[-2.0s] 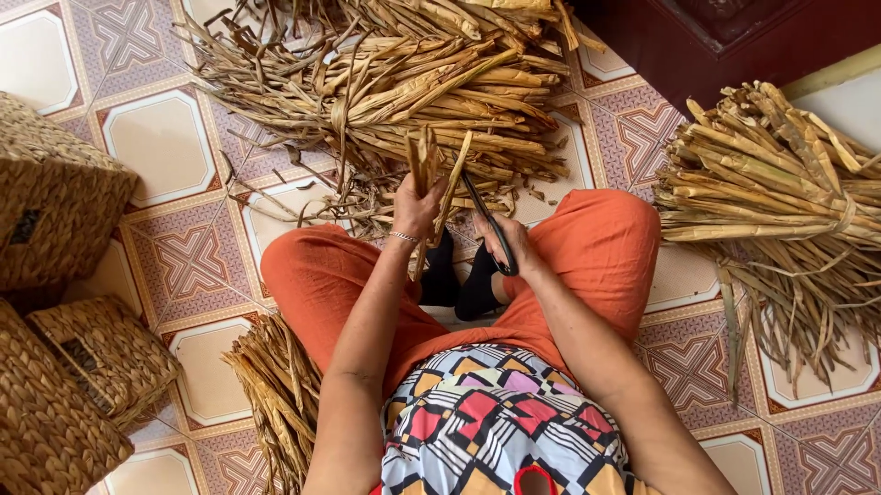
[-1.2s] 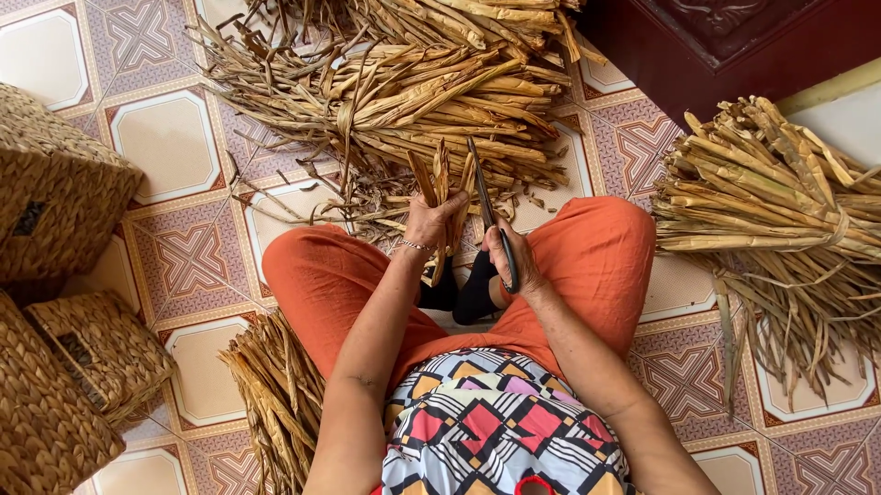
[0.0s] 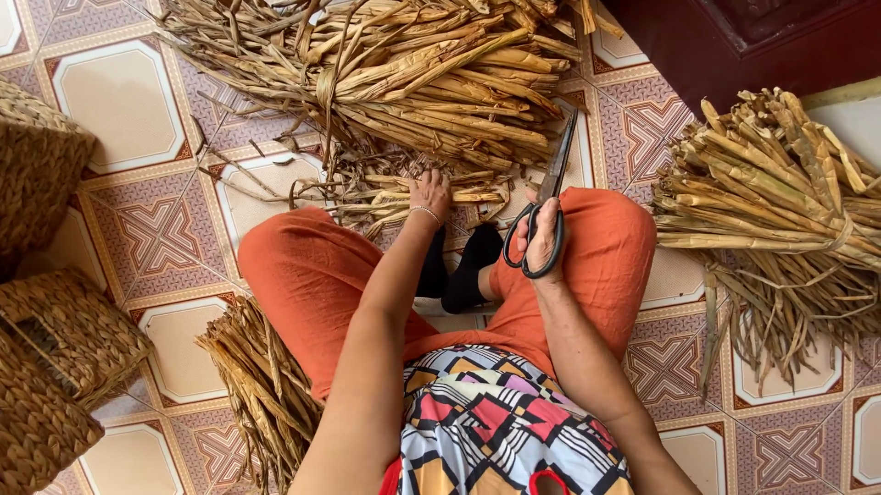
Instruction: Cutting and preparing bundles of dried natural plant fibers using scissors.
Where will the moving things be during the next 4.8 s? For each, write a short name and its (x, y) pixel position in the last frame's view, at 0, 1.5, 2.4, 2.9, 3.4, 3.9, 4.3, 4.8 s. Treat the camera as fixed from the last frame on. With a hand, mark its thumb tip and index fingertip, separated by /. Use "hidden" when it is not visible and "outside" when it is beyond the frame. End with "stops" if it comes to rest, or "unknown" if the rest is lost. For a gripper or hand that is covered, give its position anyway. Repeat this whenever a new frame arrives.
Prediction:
black-handled scissors: (548, 197) (555, 146) (567, 145) (566, 142) (549, 152) (495, 214) (502, 215) (494, 234)
handful of dried plant stalks: (413, 197) (452, 192) (452, 217) (461, 208) (447, 204) (439, 205) (436, 208) (427, 206)
left hand: (442, 201)/(443, 175) (462, 204)/(467, 200) (458, 216)/(468, 193) (481, 208)/(483, 205) (469, 205)/(469, 198) (465, 205)/(461, 192) (453, 200)/(454, 192) (437, 187)/(443, 188)
right hand: (557, 200)/(526, 194) (504, 177)/(526, 142) (512, 185)/(530, 164) (515, 172)/(546, 140) (527, 184)/(532, 147) (500, 236)/(489, 196) (505, 228)/(487, 219) (505, 248)/(481, 211)

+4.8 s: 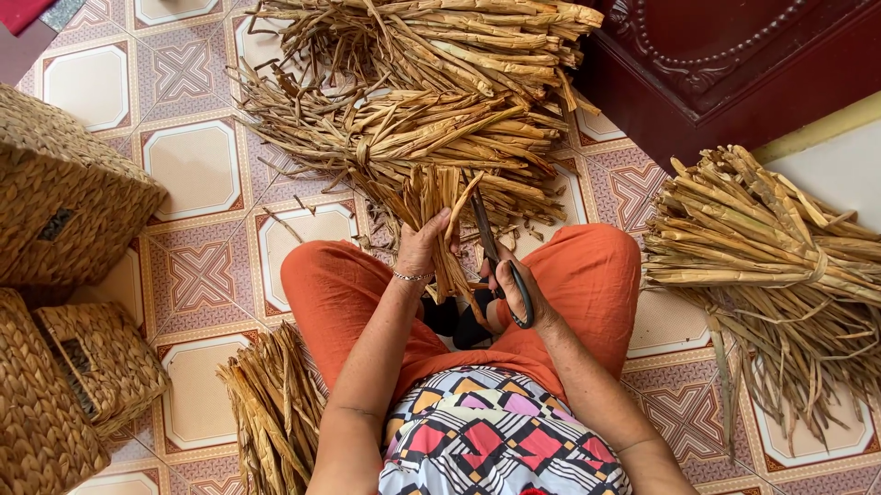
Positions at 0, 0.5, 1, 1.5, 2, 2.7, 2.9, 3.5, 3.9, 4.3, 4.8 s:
black-handled scissors: (496, 254) (495, 252) (495, 253) (521, 229) (532, 188) (500, 228) (488, 242) (486, 243) (542, 227) (537, 225) (511, 221)
handful of dried plant stalks: (438, 227) (450, 228) (447, 229) (452, 245) (462, 250) (442, 228) (436, 224) (445, 232) (226, 182) (294, 158) (269, 174)
left hand: (446, 211)/(451, 213) (472, 226)/(469, 222) (462, 219)/(465, 218) (463, 234)/(463, 242) (483, 266)/(476, 223) (456, 213)/(457, 210) (452, 206)/(454, 206) (459, 211)/(462, 214) (276, 153)/(251, 142) (294, 143)/(292, 135) (300, 123)/(278, 104)
right hand: (505, 261)/(485, 238) (495, 264)/(491, 235) (494, 264)/(492, 245) (502, 244)/(505, 228) (495, 219)/(513, 188) (501, 237)/(496, 209) (491, 255)/(491, 226) (486, 250)/(478, 237) (545, 223)/(525, 233) (540, 220)/(521, 231) (511, 215)/(499, 228)

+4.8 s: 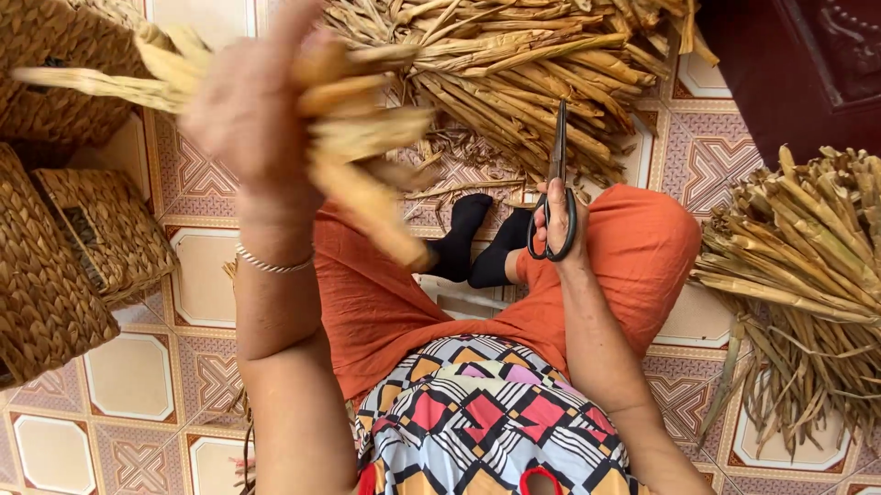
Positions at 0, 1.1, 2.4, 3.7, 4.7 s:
black-handled scissors: (556, 186) (556, 171) (606, 120) (523, 232) (528, 235)
handful of dried plant stalks: (282, 110) (420, 197) (479, 171) (460, 199) (471, 203)
left hand: (330, 39)/(301, 4) (458, 196)/(469, 184) (502, 171)/(503, 154) (490, 202)/(487, 189) (474, 189)/(503, 194)
right hand: (559, 181)/(538, 189) (561, 173)/(537, 176) (538, 154)/(577, 113) (520, 261)/(516, 207) (528, 271)/(527, 205)

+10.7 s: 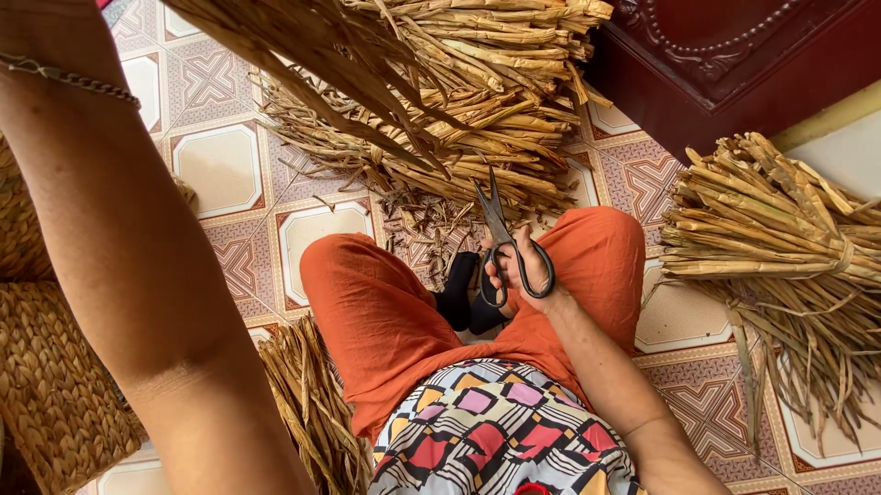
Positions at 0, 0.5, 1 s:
black-handled scissors: (504, 241) (482, 230) (495, 237)
right hand: (530, 227)/(483, 246) (503, 218)/(462, 233) (517, 242)/(474, 235)

